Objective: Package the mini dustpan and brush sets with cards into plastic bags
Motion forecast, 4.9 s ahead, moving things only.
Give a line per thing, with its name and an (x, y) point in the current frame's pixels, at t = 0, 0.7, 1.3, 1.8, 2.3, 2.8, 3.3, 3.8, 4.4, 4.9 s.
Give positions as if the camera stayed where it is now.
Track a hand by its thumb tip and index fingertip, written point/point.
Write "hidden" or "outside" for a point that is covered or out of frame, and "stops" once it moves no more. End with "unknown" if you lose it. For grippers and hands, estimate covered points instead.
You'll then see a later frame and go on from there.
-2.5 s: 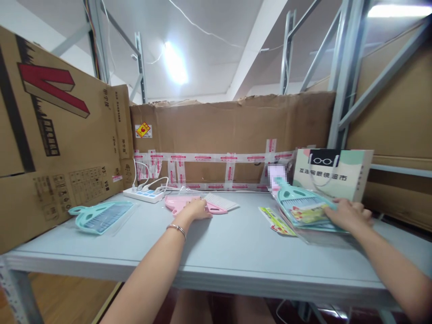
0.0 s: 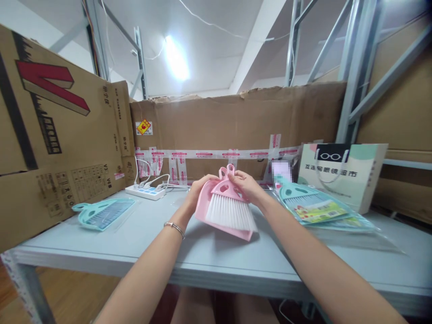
pink mini dustpan: (219, 211) (232, 214) (230, 213) (221, 204) (220, 200) (222, 201) (218, 196) (222, 185) (220, 179) (225, 181)
pink brush with white bristles: (228, 201) (231, 206) (229, 206) (221, 199) (216, 198) (219, 198) (215, 195) (222, 187) (220, 182) (224, 183)
colorful product card: (279, 218) (279, 218) (279, 218) (279, 218) (272, 217) (267, 217) (253, 209) (229, 195) (226, 187) (230, 188)
left hand: (216, 191)/(221, 185) (225, 198)/(226, 186) (223, 199)/(225, 185) (215, 190)/(217, 182) (214, 186)/(213, 183) (214, 186)/(213, 184) (212, 186)/(209, 183) (221, 181)/(221, 180) (221, 191)/(215, 179) (225, 194)/(222, 181)
right hand: (226, 173)/(230, 178) (224, 179)/(235, 177) (226, 183)/(229, 184) (247, 178)/(247, 179) unknown

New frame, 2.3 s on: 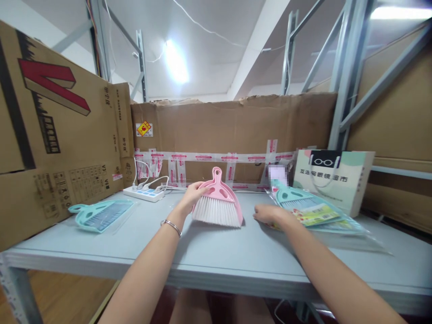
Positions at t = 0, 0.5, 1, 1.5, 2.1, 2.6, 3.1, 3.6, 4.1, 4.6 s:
pink mini dustpan: (220, 202) (222, 203) (219, 198) (222, 187) (221, 182) (226, 183) (242, 181) (242, 183) (235, 183) (220, 205)
pink brush with white bristles: (217, 201) (220, 201) (215, 197) (222, 190) (221, 184) (225, 186) (240, 183) (240, 184) (235, 186) (224, 204)
colorful product card: (271, 220) (265, 219) (252, 211) (230, 198) (228, 190) (231, 191) (244, 189) (247, 187) (245, 186) (230, 203)
clear plastic bag: hidden hidden hidden hidden (184, 203) (184, 203) (208, 199) (211, 205) (193, 183) (199, 183)
left hand: (215, 189)/(214, 186) (215, 189)/(214, 186) (213, 188)/(210, 185) (222, 184)/(222, 183) (222, 194)/(216, 181) (226, 197)/(222, 184) (207, 209)/(199, 208) (207, 215)/(207, 213) (195, 199)/(199, 200) (197, 187)/(201, 190)

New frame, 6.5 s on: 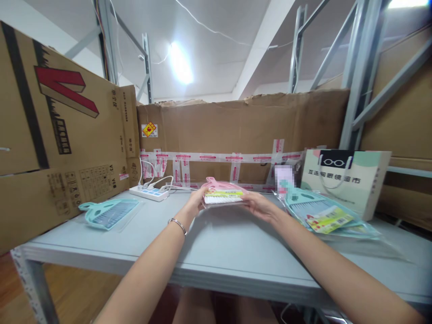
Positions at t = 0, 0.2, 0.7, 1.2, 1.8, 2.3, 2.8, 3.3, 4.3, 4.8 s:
pink mini dustpan: (223, 189) (226, 184) (230, 179) (227, 173) (228, 180) (219, 192) (225, 188) (224, 189) (223, 191) (230, 186)
pink brush with white bristles: (223, 192) (226, 186) (228, 179) (227, 171) (227, 180) (219, 190) (224, 189) (223, 190) (223, 193) (230, 188)
colorful product card: (223, 193) (227, 188) (229, 185) (226, 186) (228, 197) (221, 206) (235, 200) (234, 200) (235, 198) (240, 195)
clear plastic bag: (223, 190) (227, 190) (230, 184) (227, 179) (228, 186) (220, 197) (228, 192) (227, 188) (217, 178) (199, 200)
left hand: (214, 185)/(215, 189) (220, 191)/(215, 184) (214, 187)/(210, 170) (215, 183)/(206, 170) (217, 202)/(213, 189) (213, 188)/(212, 185) (218, 189)/(217, 182) (213, 181)/(213, 180) (200, 179)/(201, 179) (194, 178)/(181, 167)
right hand: (239, 195)/(237, 192) (242, 193)/(243, 190) (245, 189)/(247, 188) (240, 192)/(252, 173) (241, 193)/(245, 187) (233, 195)/(238, 182) (235, 194)/(236, 192) (235, 195)/(236, 192) (235, 194)/(238, 193) (242, 192)/(246, 192)

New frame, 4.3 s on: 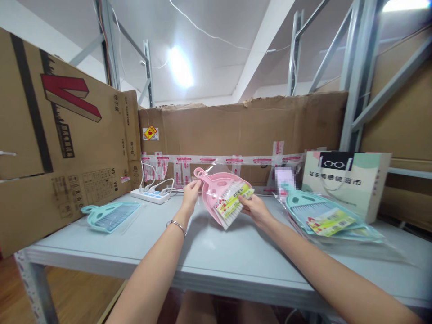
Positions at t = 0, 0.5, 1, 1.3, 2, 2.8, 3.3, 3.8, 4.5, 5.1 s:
pink mini dustpan: (223, 193) (231, 188) (212, 194) (223, 194) (220, 196) (222, 204) (190, 193) (195, 198) (185, 205) (185, 205)
pink brush with white bristles: (223, 195) (232, 190) (215, 198) (225, 197) (223, 196) (237, 184) (221, 191) (216, 215) (229, 210) (229, 210)
colorful product card: (236, 201) (241, 197) (243, 210) (245, 220) (245, 220) (245, 220) (245, 220) (245, 220) (252, 215) (253, 214)
clear plastic bag: (217, 181) (200, 203) (200, 203) (200, 203) (200, 203) (200, 203) hidden hidden (199, 204) (195, 198)
left hand: (201, 181)/(202, 181) (195, 180)/(182, 170) (207, 188)/(203, 184) (211, 183)/(211, 177) (209, 181)/(205, 182) (221, 183)/(218, 182) (179, 175)/(175, 176) (186, 174)/(183, 185) (216, 213)/(217, 217) (210, 209)/(208, 201)

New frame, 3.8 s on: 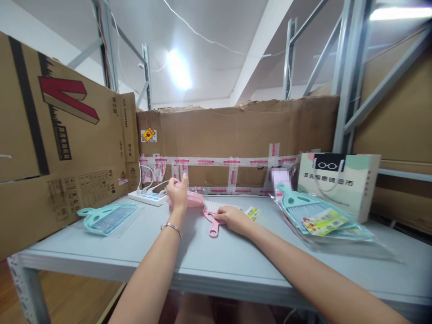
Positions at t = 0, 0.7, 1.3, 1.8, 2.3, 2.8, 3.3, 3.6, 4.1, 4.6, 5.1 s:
pink mini dustpan: (193, 200) (183, 206) stops
pink brush with white bristles: (214, 216) (226, 211) stops
clear plastic bag: hidden (197, 206) (193, 199) (186, 195) (186, 195) (186, 195) (187, 195) (187, 195) (183, 195) hidden hidden
teal mini dustpan: (311, 212) (311, 212) (311, 212) (315, 218) (315, 216) (317, 217) (320, 218) (318, 217) (293, 197) (222, 194) (240, 192)
teal mini brush: (304, 209) (304, 209) (304, 209) (310, 215) (310, 214) (313, 216) (315, 218) (313, 217) (288, 196) (217, 194) (234, 193)
colorful product card: (325, 222) (325, 222) (325, 222) (332, 235) (330, 237) (335, 239) (342, 241) (339, 243) (333, 234) (241, 215) (259, 220)
clear plastic bag: (317, 219) (317, 219) (317, 219) (317, 224) (315, 222) (317, 223) (319, 224) (316, 223) (289, 198) (217, 191) (172, 185)
left hand: (185, 176)/(181, 186) (214, 214)/(215, 218) (208, 210)/(206, 202) (208, 202)/(206, 200) (209, 197)/(208, 199) (210, 197)/(209, 200) (211, 197)/(210, 199) (212, 197)/(211, 200) (219, 187)/(222, 192) (203, 181)/(204, 183) (149, 187)/(150, 184)
right hand: (222, 219)/(217, 225) (247, 220)/(250, 218) (257, 199)/(254, 196) (323, 204)/(333, 204) (337, 211)/(351, 207) unknown

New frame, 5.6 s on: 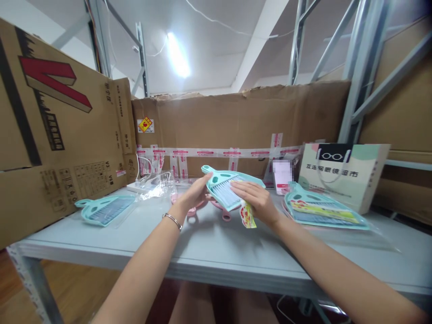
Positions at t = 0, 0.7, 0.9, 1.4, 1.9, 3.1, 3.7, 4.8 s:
teal mini dustpan: (231, 187) (228, 182) (224, 179) (211, 176) (194, 192) (180, 196) stops
teal mini brush: (225, 190) (223, 182) (221, 179) (223, 168) (219, 197) hidden (217, 203) (217, 203)
bagged teal dustpan set with card: (324, 211) (324, 211) (324, 211) (324, 211) (324, 211) (237, 189) (223, 179) (229, 181)
left hand: (208, 173)/(212, 178) (218, 187)/(211, 168) (220, 186)/(212, 164) (209, 175)/(203, 162) (186, 191)/(191, 191) (216, 173)/(217, 176) (205, 172)/(201, 176) (214, 178)/(210, 176)
right hand: (239, 197)/(228, 190) (228, 187)/(227, 178) (221, 187)/(223, 175) (227, 173)/(222, 167) (230, 205)/(218, 200) (257, 169)/(258, 177) (235, 178)/(239, 181) (240, 182)/(245, 182)

